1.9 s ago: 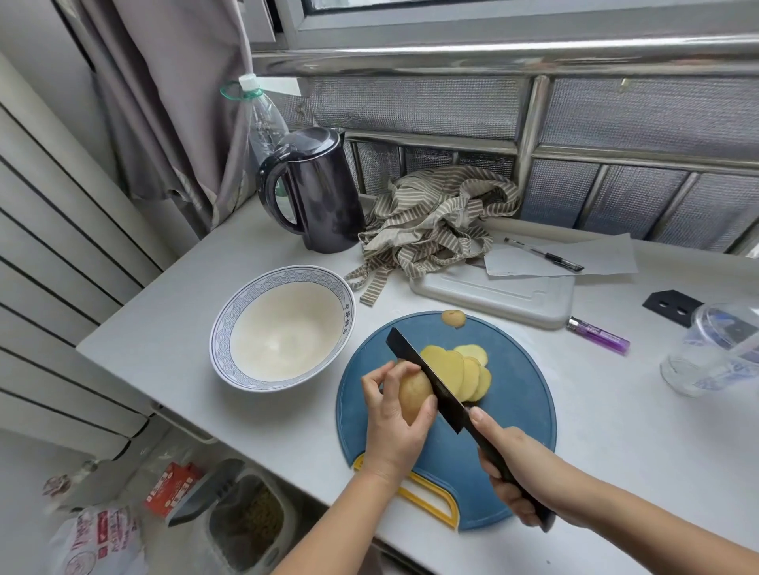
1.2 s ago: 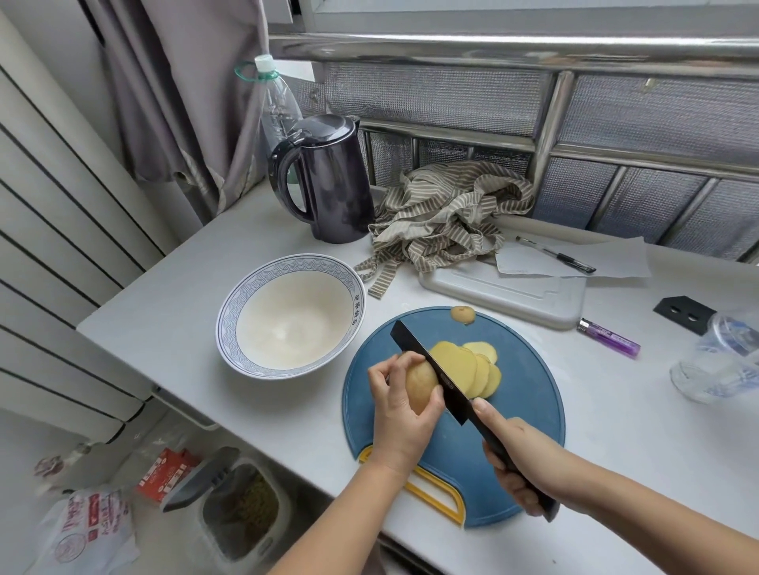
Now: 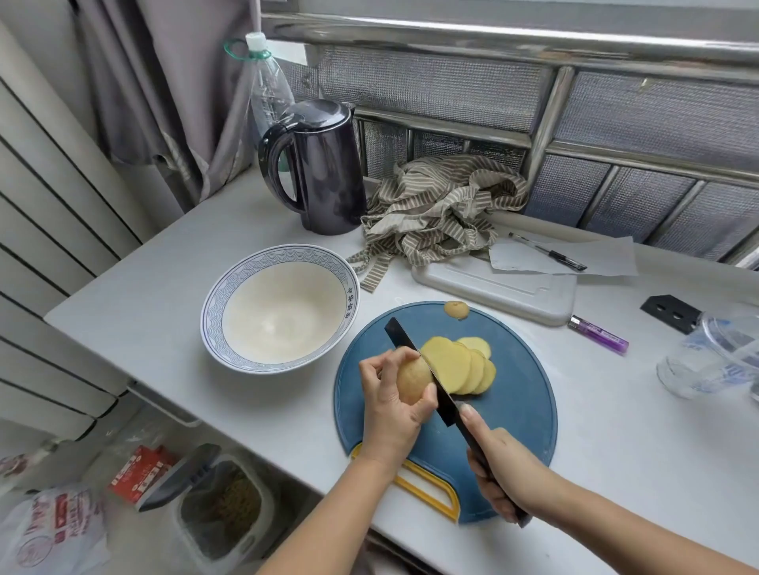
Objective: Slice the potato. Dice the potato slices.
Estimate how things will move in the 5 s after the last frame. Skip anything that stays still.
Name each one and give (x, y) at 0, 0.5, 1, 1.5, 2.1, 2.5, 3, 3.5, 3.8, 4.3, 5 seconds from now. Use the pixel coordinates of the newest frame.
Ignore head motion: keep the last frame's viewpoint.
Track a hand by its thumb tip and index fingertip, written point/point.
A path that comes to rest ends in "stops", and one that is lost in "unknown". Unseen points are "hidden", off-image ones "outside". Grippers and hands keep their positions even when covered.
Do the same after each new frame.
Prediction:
black kitchen knife: (452, 410) (451, 414) (446, 417) (437, 415) (433, 411) (425, 402) (432, 394) (499, 336) (516, 330) (536, 340) (526, 339)
large potato chunk: (413, 379) (415, 379) (413, 378) (404, 373) (397, 361) (383, 361) (387, 368) (399, 349) (412, 295) (440, 304) (443, 304)
thick potato slice: hidden hidden hidden hidden hidden (409, 346) (430, 337) (430, 337) (430, 337) (430, 337) (438, 337)
left hand: (436, 385)/(421, 354) (437, 386)/(424, 355) (433, 384)/(423, 356) (422, 371)/(410, 343) (418, 366)/(397, 328) (400, 342)/(384, 319) (409, 371)/(384, 333) (389, 328)/(387, 318) (404, 271)/(397, 268) (429, 278)/(427, 290) (448, 362)/(413, 334)
right hand: (457, 406)/(491, 465) (456, 407)/(487, 468) (451, 408)/(480, 470) (441, 409)/(471, 469) (437, 401)/(459, 463) (430, 398)/(447, 456) (433, 384)/(455, 439) (505, 329)/(522, 389) (522, 324)/(540, 381) (540, 331)/(560, 388) (531, 332)/(553, 387)

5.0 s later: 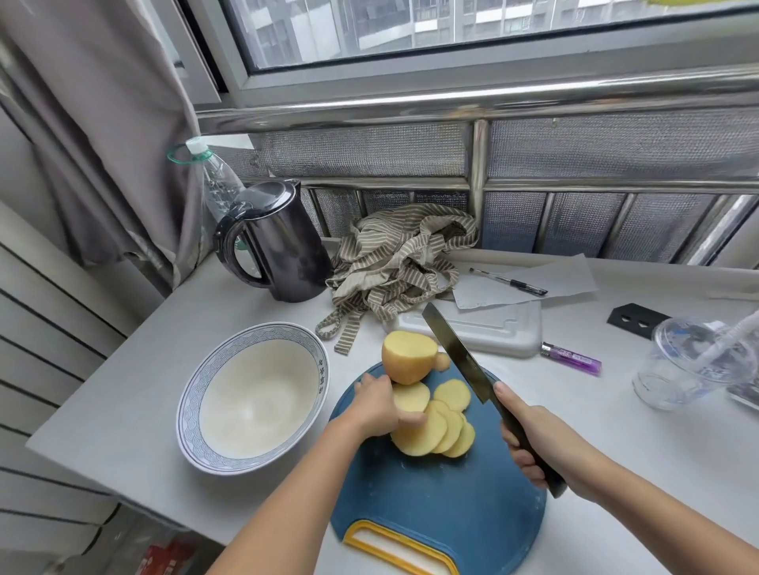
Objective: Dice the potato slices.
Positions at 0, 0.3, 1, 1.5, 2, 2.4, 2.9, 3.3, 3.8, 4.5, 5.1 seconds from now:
black kitchen knife: (489, 391) (490, 394) (412, 458) (422, 457) (406, 461) (416, 452) (411, 455) (411, 444) (407, 461) (397, 477) (382, 474)
thick potato slice: (409, 398) (395, 412) (377, 435) (376, 432) (377, 429) (385, 429) (383, 431) (388, 425) (381, 433) (374, 430) (364, 429)
left hand: (427, 418)/(391, 392) (414, 435)/(382, 388) (370, 413)/(365, 413) (362, 403)/(372, 406) (356, 398)/(383, 441) (361, 396)/(383, 439) (362, 392)/(384, 436) (367, 391)/(380, 427) (355, 398)/(384, 434) (353, 399)/(382, 431) (345, 400)/(371, 430)
right hand: (492, 383)/(523, 437) (492, 387)/(524, 441) (415, 450)/(457, 501) (427, 448)/(463, 505) (413, 459)/(442, 515) (419, 444)/(451, 505) (414, 447)/(450, 509) (413, 435)/(441, 498) (410, 453)/(440, 519) (401, 476)/(422, 538) (388, 473)/(403, 534)

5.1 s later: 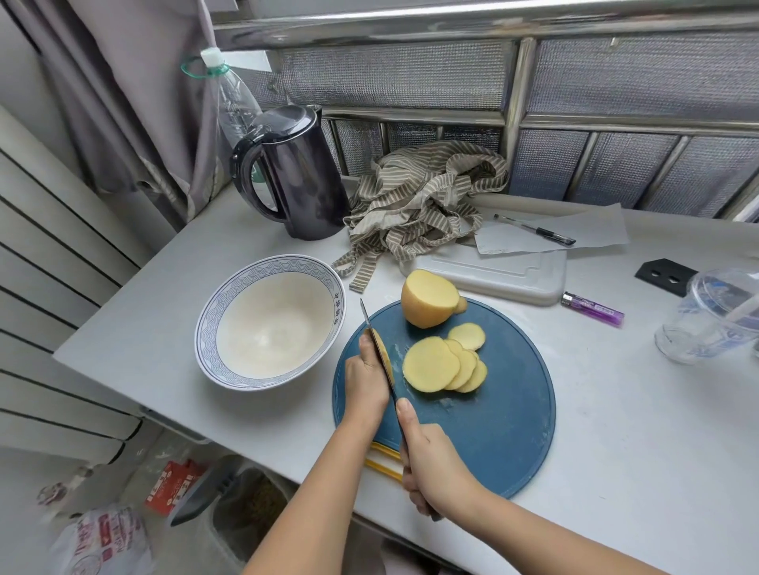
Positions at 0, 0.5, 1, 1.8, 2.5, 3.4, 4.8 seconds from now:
black kitchen knife: (395, 400) (391, 395) (397, 368) (401, 400) (422, 388) (413, 407) (537, 324)
thick potato slice: (379, 358) (378, 358) (390, 349) (385, 359) (378, 375) (396, 370) hidden
left hand: (361, 332)/(384, 364) (360, 334)/(380, 364) (379, 335)/(396, 374) (380, 345)/(386, 370) (362, 354)/(377, 390) (399, 375)/(393, 409) (452, 355)/(401, 308)
right hand: (401, 399)/(412, 453) (396, 391)/(411, 443) (402, 364)/(406, 414) (410, 391)/(415, 448) (431, 375)/(435, 429) (424, 395)/(428, 456) (544, 314)/(560, 363)

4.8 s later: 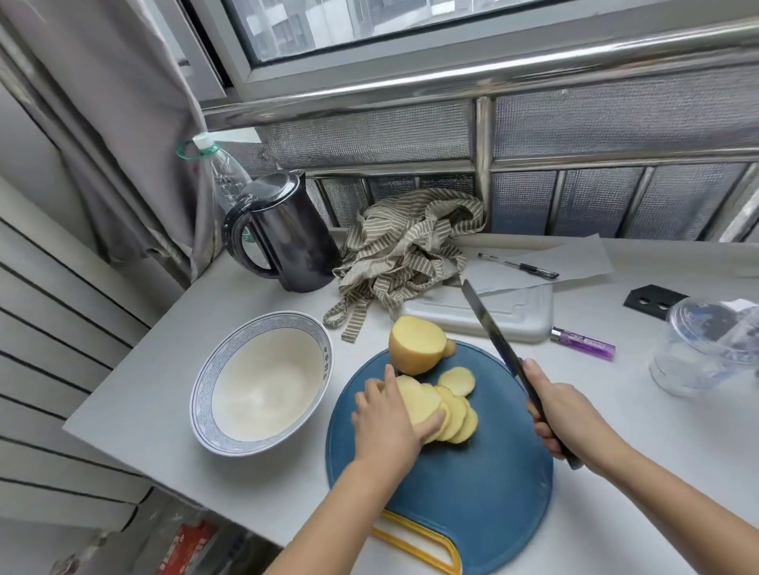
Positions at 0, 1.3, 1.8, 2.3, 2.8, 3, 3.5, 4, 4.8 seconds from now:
black kitchen knife: (517, 368) (527, 405) (521, 407) (517, 405) (516, 401) (515, 402) (510, 402) (509, 400) (515, 403)
large potato chunk: (417, 345) (397, 345) stops
stack of large potato slices: (417, 405) (409, 406) (417, 408) (417, 401) (388, 401) (371, 410) (376, 414) (355, 426) (352, 424)
left hand: (438, 404)/(386, 359) (415, 362)/(362, 331) (436, 400)/(380, 385) (460, 424)/(385, 385) (393, 389)/(381, 417) (365, 398)/(350, 382) (404, 419)/(371, 383) (378, 435)/(338, 394) (482, 436)/(446, 366)
right hand: (523, 357)/(544, 408) (534, 405)/(564, 453) (531, 409)/(561, 457) (526, 408)/(551, 467) (523, 405)/(546, 462) (522, 406)/(545, 463) (518, 409)/(540, 466) (513, 405)/(535, 465) (519, 405)/(543, 460)

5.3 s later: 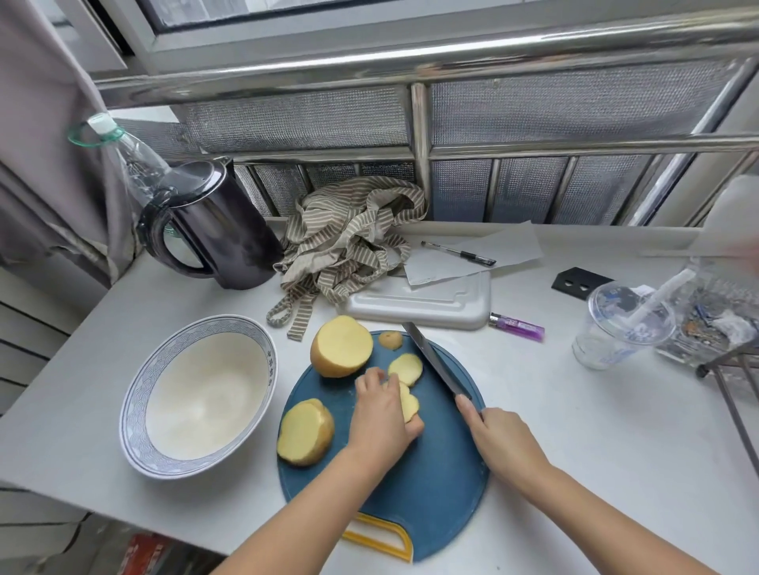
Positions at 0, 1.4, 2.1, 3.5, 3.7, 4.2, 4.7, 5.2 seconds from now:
stack of medium potato slices: (402, 404) (383, 420) stops
small potato slice: (406, 369) (406, 369) (409, 368) (384, 414) stops
small potato end piece: (390, 339) (390, 339) (390, 339) hidden hidden (409, 363) (381, 404) (380, 408)
left hand: (418, 408)/(395, 374) (388, 441)/(392, 386) (407, 380)/(401, 354) (399, 350)/(400, 331) (387, 338)/(392, 328) (407, 364)/(394, 349) (383, 407)/(384, 398) (386, 410)/(387, 399)

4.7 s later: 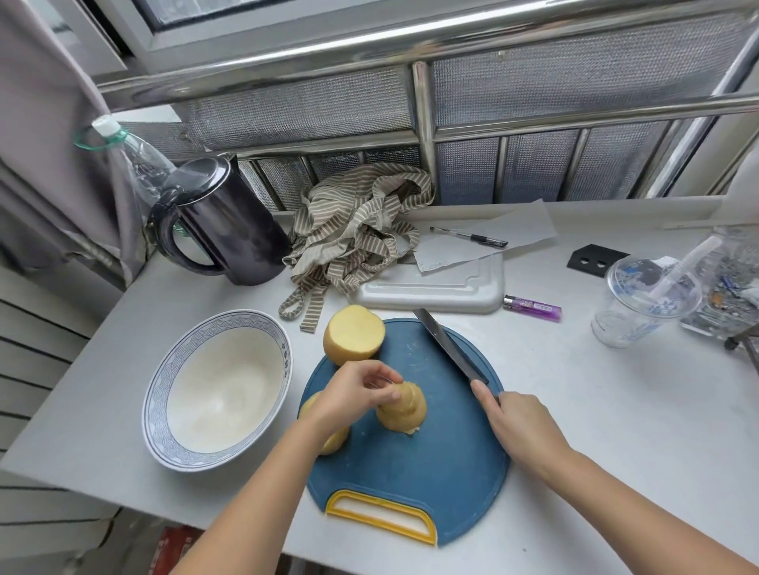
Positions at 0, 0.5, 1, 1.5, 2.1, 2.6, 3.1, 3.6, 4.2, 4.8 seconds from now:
black kitchen knife: (476, 377) (474, 377) (473, 376) (471, 378) (490, 392) (488, 414) (480, 420) (479, 417) (481, 437) (482, 439)
stack of medium potato slices: (401, 409) (401, 409) (401, 409) (403, 407) (426, 410) (436, 408) stops
small potato slice: (401, 401) (401, 401) (401, 401) (404, 399) (426, 403) (437, 402) hidden hidden hidden hidden
small potato end piece: (397, 391) (397, 396) (399, 398) (403, 397) (425, 400) (435, 400) hidden hidden hidden hidden
left hand: (400, 394)/(400, 384) (403, 396)/(403, 385) (404, 408)/(407, 383) (415, 429)/(406, 376) (438, 435)/(405, 395) (456, 424)/(430, 382) (446, 416)/(439, 391) (438, 412)/(435, 391) (438, 414)/(435, 402) (439, 414)/(434, 404)
right hand: (476, 380)/(506, 424) (474, 380)/(499, 425) (471, 380)/(497, 426) (471, 380)/(493, 426) (487, 396)/(509, 433) (496, 411)/(519, 443) (480, 424)/(504, 451) (479, 417)/(506, 453) (486, 443)/(511, 477) (484, 444)/(511, 483)

